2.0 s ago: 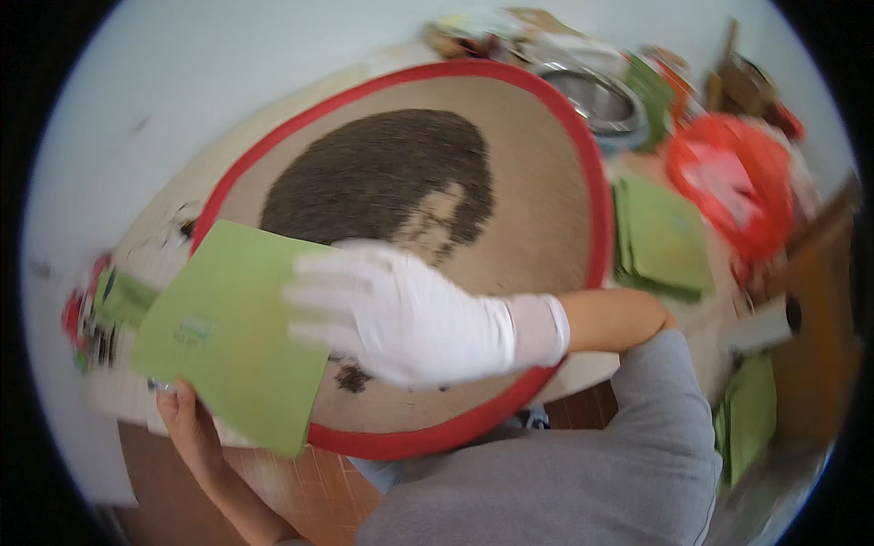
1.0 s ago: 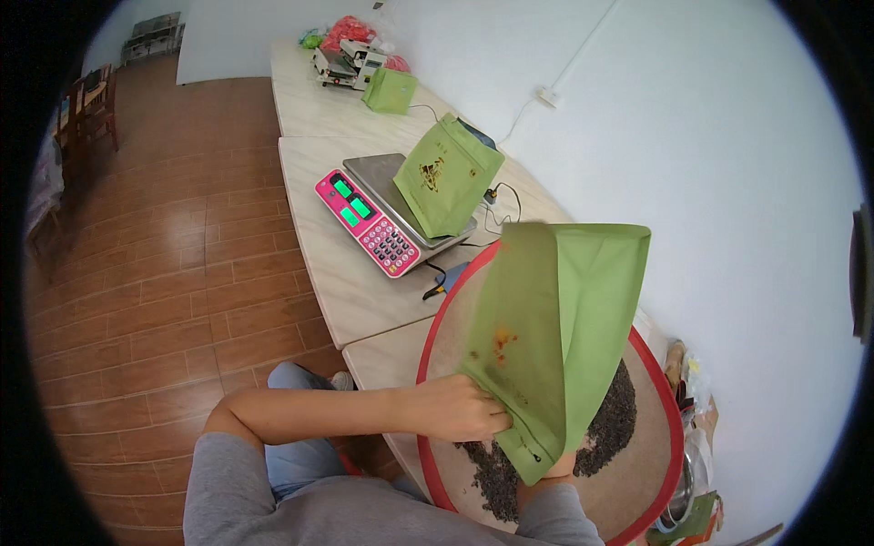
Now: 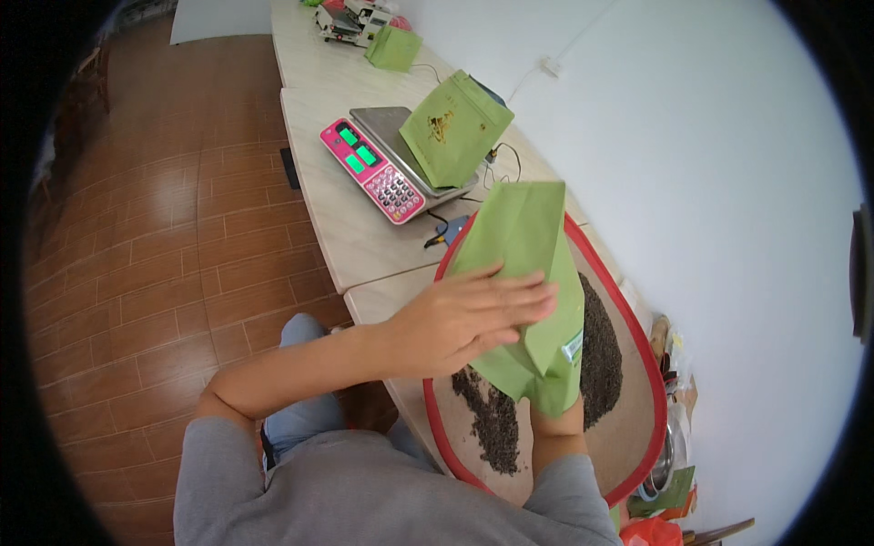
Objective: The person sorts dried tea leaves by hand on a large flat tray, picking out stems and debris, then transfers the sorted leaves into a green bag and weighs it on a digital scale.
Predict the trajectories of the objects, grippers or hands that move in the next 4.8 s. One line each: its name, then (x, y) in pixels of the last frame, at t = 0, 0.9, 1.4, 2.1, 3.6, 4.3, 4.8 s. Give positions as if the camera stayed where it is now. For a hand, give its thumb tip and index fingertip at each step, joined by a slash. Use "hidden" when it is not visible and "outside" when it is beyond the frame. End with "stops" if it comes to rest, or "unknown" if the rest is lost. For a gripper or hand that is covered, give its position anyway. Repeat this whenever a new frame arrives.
green foil-lined tea bag: (522, 287) (383, 102) (350, 65) (334, 46) (430, 63) (409, 56) (404, 55)
green foil-lined tea bag: (455, 130) (455, 130) (455, 130) (459, 124) (477, 21) stops
left hand: (509, 338)/(550, 307) (306, 133)/(336, 86) (320, 58)/(319, 65) (309, 42)/(305, 51) (418, 59)/(428, 63) (400, 42)/(403, 51) (392, 41)/(390, 50)
right hand: (498, 258)/(494, 249) (387, 117)/(381, 121) (478, 75)/(479, 75) (495, 119)/(496, 125) (490, 55)/(483, 63) (425, 41)/(423, 51) (479, 39)/(480, 46)

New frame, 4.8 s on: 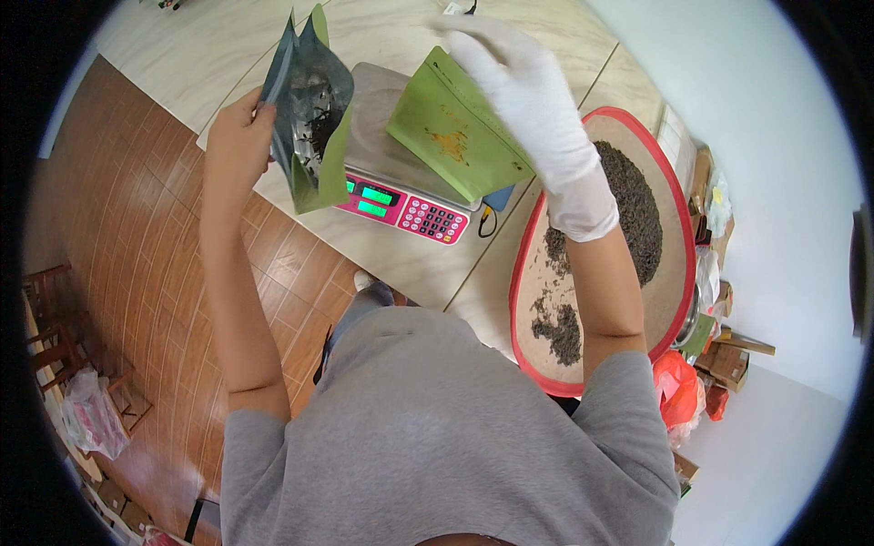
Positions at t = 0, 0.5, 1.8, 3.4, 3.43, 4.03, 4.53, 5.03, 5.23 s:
green foil-lined tea bag: (311, 112) (347, 107) (354, 66) (397, 85) (407, 94) (555, 197) (616, 236) (580, 279) (569, 307)
green foil-lined tea bag: (457, 130) (481, 122) outside outside stops
left hand: (268, 103)/(275, 97) (290, 91)/(293, 105) (257, 98)/(244, 84) (400, 78)/(388, 45) (417, 92)/(406, 54) (485, 184)/(481, 176) (547, 251)/(592, 225) (544, 339)/(591, 331) (526, 363)/(570, 361)
right hand: (446, 52)/(444, 34) (492, 167)/(531, 119) outside (394, 144)/(415, 135) (390, 152)/(401, 145) (532, 254)/(537, 267) (594, 278)/(623, 277) (538, 325)/(543, 315) (540, 327)/(547, 321)

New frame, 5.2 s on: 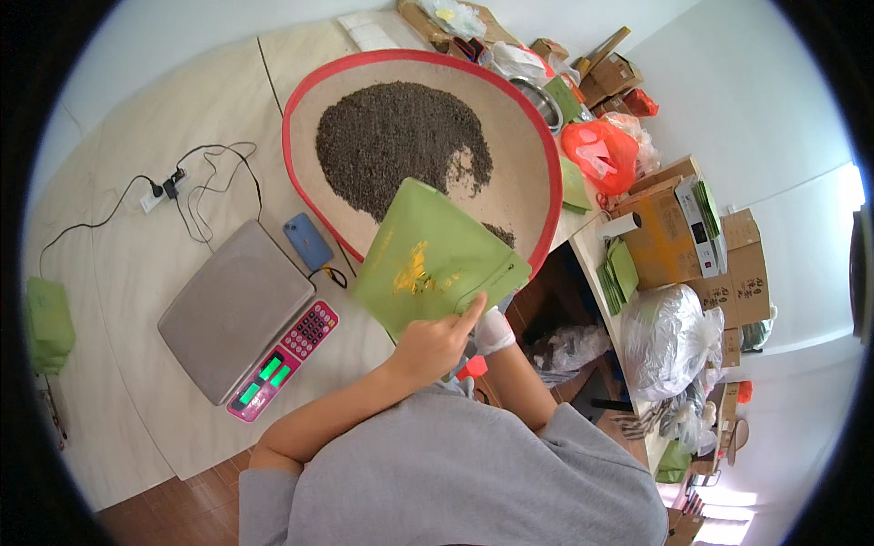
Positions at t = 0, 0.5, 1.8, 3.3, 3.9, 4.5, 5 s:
green foil-lined tea bag: (434, 262) (436, 244) (415, 198) (411, 214) (433, 198) (449, 196) (431, 196)
left hand: (462, 333)/(482, 296) (433, 255)/(450, 221) (392, 183)/(386, 170) (387, 205)/(380, 189) (406, 195)/(399, 181) (428, 199)/(423, 184) (404, 197)/(391, 185)
right hand: (445, 289)/(445, 276) (429, 257)/(435, 246) (482, 220)/(482, 204) (438, 282)/(419, 255) (469, 221)/(464, 219) (454, 193)/(449, 176) (488, 214)/(489, 202)

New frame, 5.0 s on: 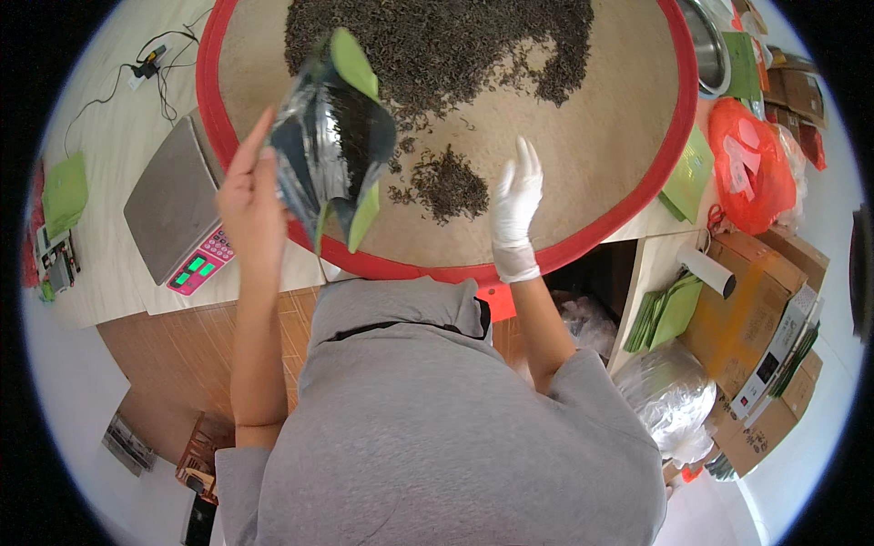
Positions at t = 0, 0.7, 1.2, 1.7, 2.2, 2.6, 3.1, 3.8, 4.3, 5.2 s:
green foil-lined tea bag: (332, 141) (282, 168) (284, 163) (253, 170) (252, 169) (266, 164) (271, 162) (363, 151) (356, 150) (294, 153)
left hand: (269, 149)/(270, 117) (208, 193)/(208, 158) (211, 184)/(208, 150) (175, 205)/(171, 171) (174, 204)/(171, 168) (184, 189)/(184, 155) (193, 184)/(196, 148) (309, 148)/(322, 113) (307, 149)/(318, 113) (225, 169)/(230, 136)
right hand: (509, 162)/(523, 142) (372, 209)/(363, 181) (448, 180)/(447, 150) (363, 203)/(356, 163) (382, 208)/(366, 186) (381, 207)/(372, 167) (380, 188)/(390, 185) (473, 75)/(436, 97) (381, 133)/(355, 116) (398, 186)/(395, 178)

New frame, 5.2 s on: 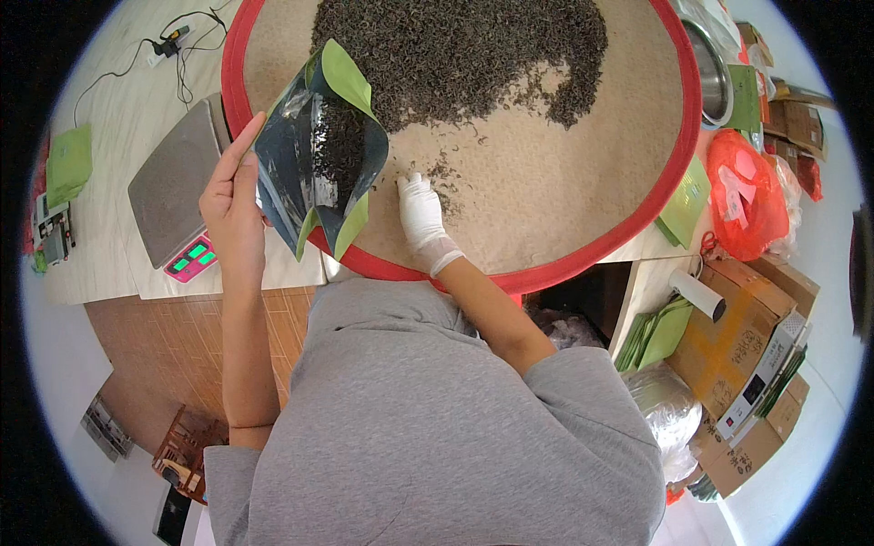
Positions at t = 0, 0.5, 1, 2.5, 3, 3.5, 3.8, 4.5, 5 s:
green foil-lined tea bag: (321, 147) (326, 149) (301, 159) (300, 156) (351, 146) (355, 158) (215, 155) (174, 192) (174, 192)
left hand: (251, 154)/(258, 121) (256, 157)/(265, 124) (228, 169)/(233, 135) (228, 169)/(231, 138) (280, 154)/(290, 119) (286, 159)/(299, 121) (124, 197)/(125, 158) (101, 233)/(94, 217) (297, 297)/(294, 285)
right hand: (407, 193)/(404, 186) (434, 178)/(429, 170) (373, 206)/(368, 176) (388, 210)/(393, 198) (447, 166)/(442, 153) (391, 186)/(362, 152) (422, 199)/(406, 160) (381, 246)/(366, 225) (440, 117)/(437, 85)

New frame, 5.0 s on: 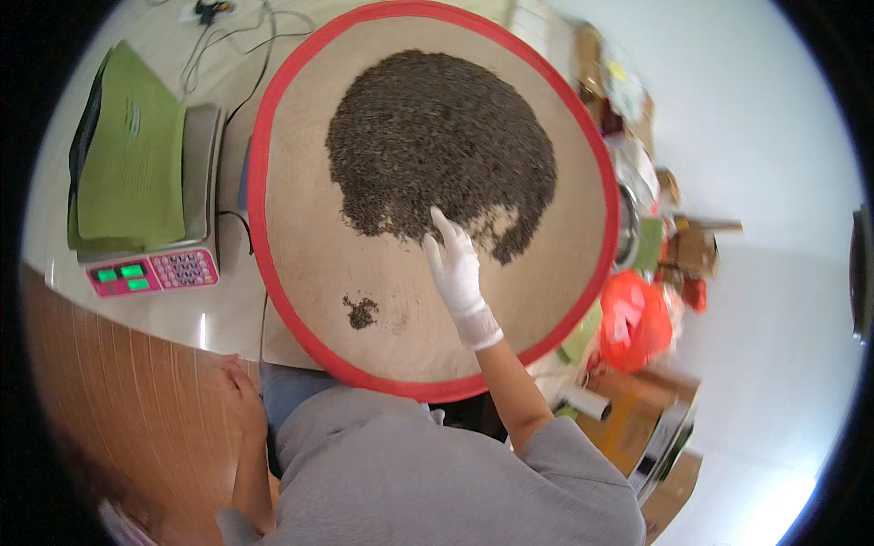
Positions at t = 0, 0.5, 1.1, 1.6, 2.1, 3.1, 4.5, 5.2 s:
left hand: (233, 365)/(231, 352) (338, 376)/(337, 371) (365, 346)/(364, 346) (352, 329)/(351, 328) (324, 342)/(322, 339) (435, 251)/(441, 238) (413, 269)/(425, 266) (414, 270)/(427, 267)
right hand: (430, 240)/(438, 212) (338, 172)/(344, 135) (387, 201)/(381, 173) (381, 192)/(377, 178) (435, 246)/(428, 240) (462, 279)/(453, 248) (445, 285)/(447, 281) (452, 279)/(451, 276)

